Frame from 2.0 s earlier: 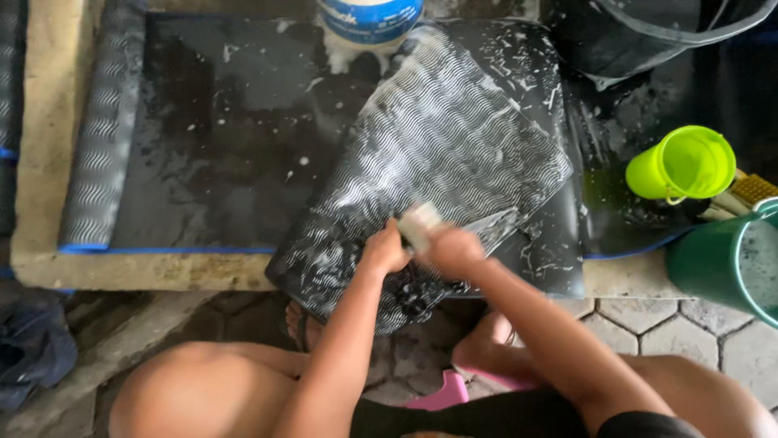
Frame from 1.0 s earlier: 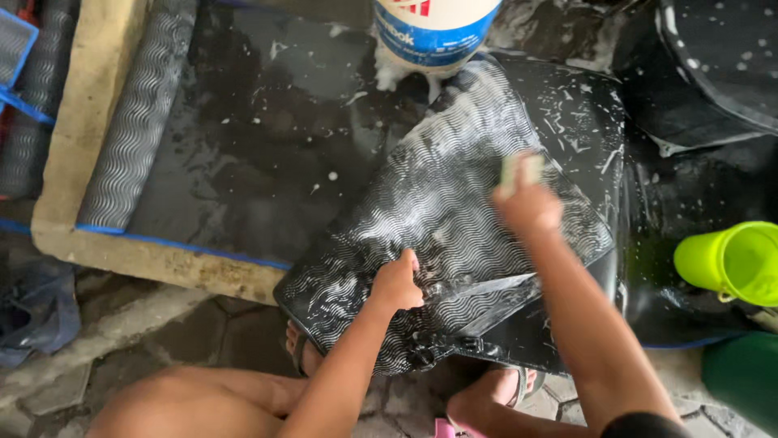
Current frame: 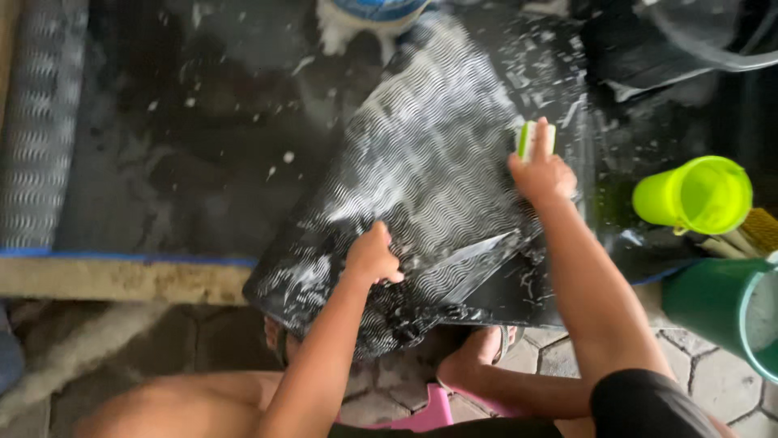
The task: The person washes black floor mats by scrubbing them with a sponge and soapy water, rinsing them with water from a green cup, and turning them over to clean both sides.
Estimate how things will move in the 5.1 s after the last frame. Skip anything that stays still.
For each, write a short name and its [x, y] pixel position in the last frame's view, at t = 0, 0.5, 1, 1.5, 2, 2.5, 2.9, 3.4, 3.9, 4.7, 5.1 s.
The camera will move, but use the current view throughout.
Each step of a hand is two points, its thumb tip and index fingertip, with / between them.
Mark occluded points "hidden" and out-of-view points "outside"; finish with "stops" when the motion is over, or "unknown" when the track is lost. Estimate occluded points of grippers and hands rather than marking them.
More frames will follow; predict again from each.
green and white scrub brush: [536, 141] [542, 152] [499, 133] [567, 186] [500, 255] [487, 225] [529, 156] [500, 191] [466, 179] [459, 200] [486, 243]
soapy black mat with wavy pattern: [432, 183] [436, 181] [432, 185] [446, 192] [453, 204] [434, 200] [456, 176] [458, 183] stops
left hand: [396, 274]/[388, 245] [399, 279]/[387, 245] [401, 282]/[389, 247] [403, 284]/[393, 251] [406, 278]/[392, 250] [404, 243]/[396, 229] [433, 267]/[424, 224] [437, 263]/[424, 224] [386, 255]/[374, 215] [364, 244]/[357, 217] [400, 255]/[383, 222]
right hand: [511, 155]/[541, 122] [516, 167]/[547, 136] [470, 150]/[492, 123] [540, 203]/[571, 170] [492, 260]/[522, 242] [493, 230]/[502, 205] [520, 176]/[532, 140] [488, 217]/[498, 176] [434, 201]/[456, 157] [447, 225]/[456, 182] [472, 268]/[489, 224]

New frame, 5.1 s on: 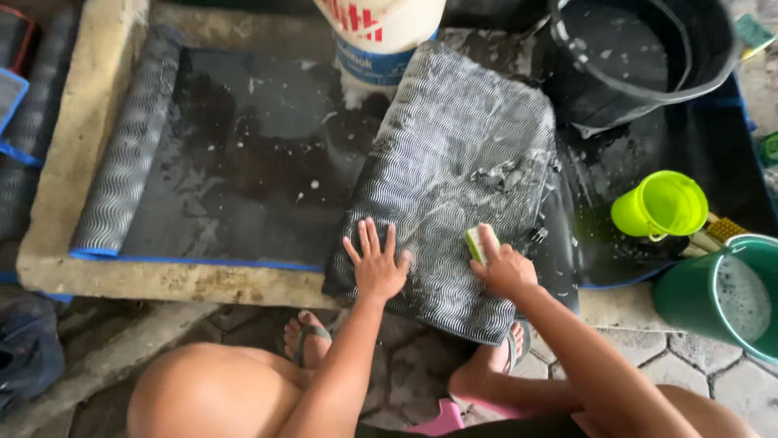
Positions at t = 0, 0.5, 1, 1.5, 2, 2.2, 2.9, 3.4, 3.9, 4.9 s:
green and white scrub brush: [481, 245] [508, 249] [500, 268] [400, 258] [534, 258] [524, 256] [488, 224] [443, 245] [390, 278] [523, 216]
soapy black mat with wavy pattern: [452, 195] [462, 196] [458, 195] [462, 195] [466, 207] [469, 205] [483, 202] [409, 179] [386, 179] [413, 197]
left hand: [408, 255]/[393, 228] [433, 271]/[415, 239] [407, 249]/[403, 238] [387, 234]/[393, 235] [480, 342]/[450, 273] [491, 351]/[462, 277] [418, 235]/[415, 228] [242, 204]/[225, 204] [198, 210]/[182, 222] [448, 270]/[419, 247]
right hand: [471, 267]/[482, 229] [487, 270]/[510, 236] [478, 289]/[495, 245] [398, 288]/[393, 260] [510, 263]/[544, 245] [509, 260]/[542, 248] [490, 233]/[505, 205] [431, 266]/[454, 226] [390, 302]/[391, 259] [509, 234]/[539, 220]

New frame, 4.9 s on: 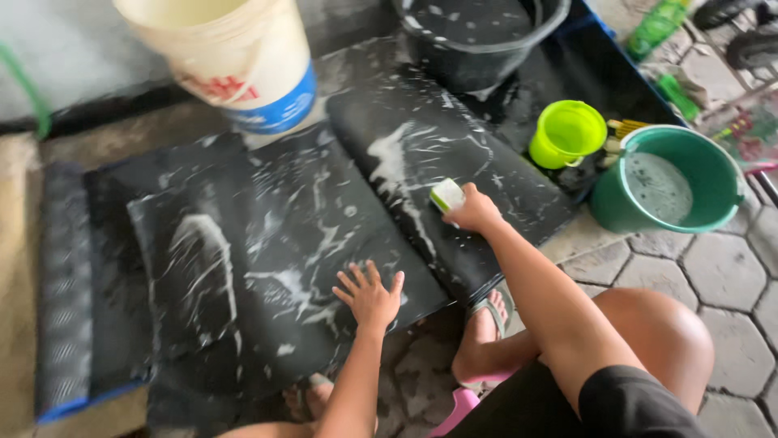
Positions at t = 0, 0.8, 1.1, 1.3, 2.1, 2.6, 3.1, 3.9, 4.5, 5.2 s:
green and white scrub brush: [447, 196] [623, 182] [560, 131] [409, 252] [360, 199] [326, 200] [347, 262] [355, 309] [386, 276] [347, 203]
soapy black mat with wavy pattern: [340, 225] [334, 222] [349, 223] [348, 225] [332, 222] [331, 222] [330, 223] [323, 233] [321, 240] [316, 236]
left hand: [400, 276]/[369, 266] [416, 281]/[382, 258] [375, 277]/[356, 264] [335, 287]/[310, 277] [328, 285]/[309, 276] [328, 285]/[301, 273] [327, 285]/[300, 276] [321, 288]/[303, 279] [289, 306]/[263, 305] [268, 310]/[241, 308]
right hand: [442, 218]/[463, 193] [616, 199]/[634, 211] [549, 169]/[564, 166] [427, 278]/[410, 236] [361, 216]/[357, 191] [332, 215]/[343, 191] [355, 281]/[341, 253] [358, 333]/[348, 298] [394, 292]/[381, 282] [340, 227]/[339, 216]

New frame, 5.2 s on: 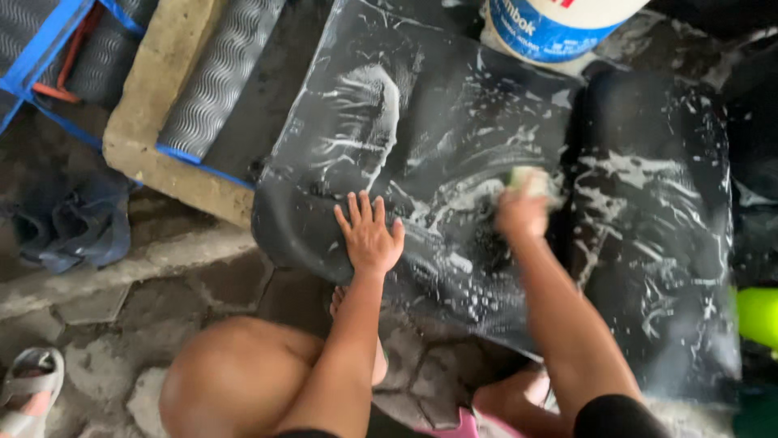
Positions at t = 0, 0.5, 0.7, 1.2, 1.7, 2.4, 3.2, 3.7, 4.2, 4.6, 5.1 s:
green and white scrub brush: [529, 184] [464, 121] [371, 181] [411, 191] [470, 183] [534, 273] [703, 282] [652, 293] [500, 280] [571, 239] [500, 223]
soapy black mat with wavy pattern: [498, 201] [495, 191] [491, 177] [485, 171] [498, 178] [514, 209] [505, 212] [500, 211] [474, 186] [467, 185] [474, 180]
left hand: [399, 223]/[378, 200] [398, 225]/[381, 198] [397, 222]/[380, 194] [397, 220]/[380, 194] [398, 220]/[380, 195] [471, 285]/[469, 260] [482, 349]/[490, 296] [567, 324]/[535, 285] [475, 276]/[483, 243] [491, 281]/[479, 242] [500, 283]/[482, 242]
right hand: [501, 198]/[509, 187] [453, 152]/[467, 134] [389, 202]/[395, 184] [410, 217]/[397, 183] [460, 206]/[468, 171] [519, 284]/[545, 261] [667, 282]/[729, 283] [623, 297]/[678, 290] [492, 301]/[498, 269] [548, 259]/[572, 230] [504, 240]/[509, 228]

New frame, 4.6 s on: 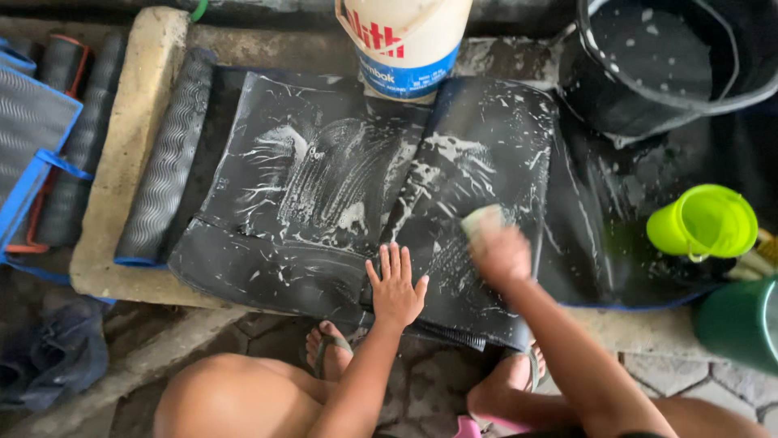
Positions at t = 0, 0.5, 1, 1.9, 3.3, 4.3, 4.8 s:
green and white scrub brush: [484, 224] [419, 230] [403, 230] [392, 210] [502, 279] [482, 244] [493, 211]
soapy black mat with wavy pattern: [377, 207] [381, 201] [383, 200] [383, 195] [376, 203] [367, 208] [361, 204]
left hand: [425, 279]/[404, 251] [432, 278]/[407, 250] [435, 280]/[409, 248] [441, 268]/[416, 244] [407, 258]/[384, 262] [396, 276]/[358, 255] [451, 247]/[431, 221]
right hand: [472, 247]/[483, 217] [427, 242]/[429, 232] [406, 251]/[391, 226] [393, 235]/[377, 204] [483, 292]/[508, 266] [473, 262]/[478, 232] [488, 228]/[487, 204]

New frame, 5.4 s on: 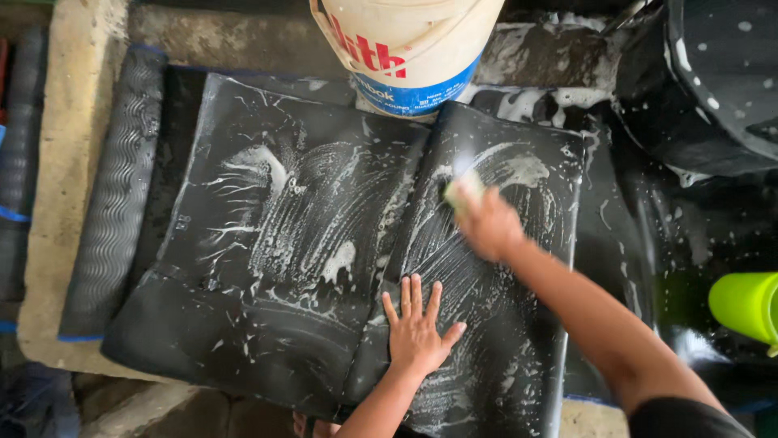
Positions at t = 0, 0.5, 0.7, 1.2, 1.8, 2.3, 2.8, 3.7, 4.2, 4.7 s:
green and white scrub brush: [464, 191] [444, 158] [450, 242] [490, 303] [581, 352] outside [597, 357] [479, 242] [423, 249] [486, 334]
soapy black mat with wavy pattern: [359, 255] [363, 263] [358, 265] [353, 268] [373, 329] [420, 382] [418, 292] [430, 276] [434, 275] [420, 287]
left hand: [463, 323]/[438, 281] [462, 321]/[437, 279] [462, 327]/[437, 285] [471, 335]/[445, 288] [463, 391]/[448, 346] outside [423, 359]/[393, 329] [420, 357]/[393, 329] [415, 352]/[389, 324] [417, 360]/[388, 331]
right hand: [456, 211]/[458, 181] [437, 179]/[439, 144] [464, 240]/[473, 211] [482, 329]/[487, 289] [574, 365]/[595, 325] outside [580, 377]/[598, 344] [478, 262]/[498, 247] [421, 276]/[434, 256] [480, 361]/[492, 318]

